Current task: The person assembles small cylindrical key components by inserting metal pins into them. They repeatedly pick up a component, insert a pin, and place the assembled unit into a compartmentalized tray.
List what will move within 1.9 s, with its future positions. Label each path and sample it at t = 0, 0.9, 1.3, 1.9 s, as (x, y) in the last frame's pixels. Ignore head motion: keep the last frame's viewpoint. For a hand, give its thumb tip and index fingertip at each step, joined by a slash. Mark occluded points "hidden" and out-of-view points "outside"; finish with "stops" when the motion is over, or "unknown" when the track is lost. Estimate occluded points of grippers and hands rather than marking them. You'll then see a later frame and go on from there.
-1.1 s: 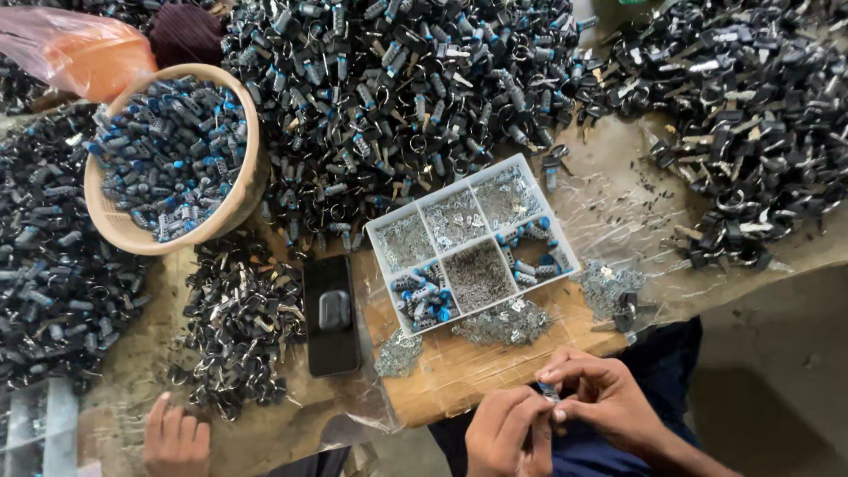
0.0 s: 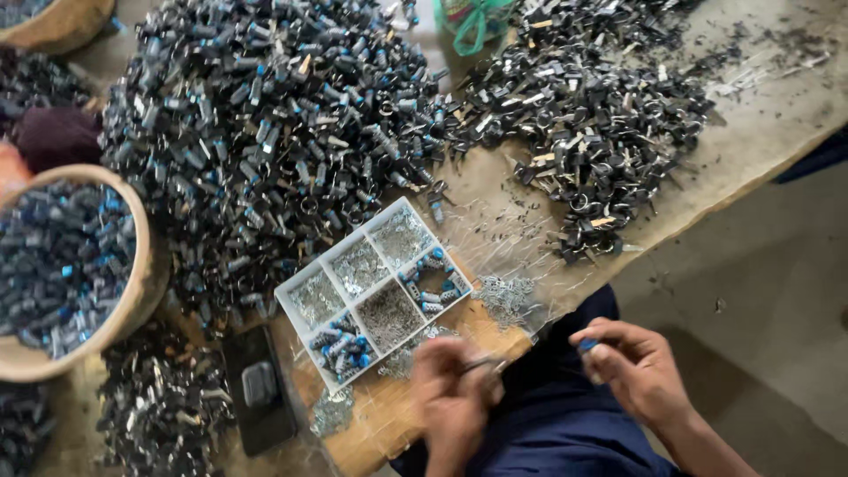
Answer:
small grey lock cylinder with blue tip: (587, 346) (371, 413) hidden hidden
left hand: (490, 359)/(472, 342) (327, 425)/(341, 383) (316, 349)/(302, 305) (344, 355)/(337, 345)
right hand: (589, 353)/(576, 341) (393, 418)/(391, 403) (422, 355)/(413, 331) (441, 307)/(424, 298)

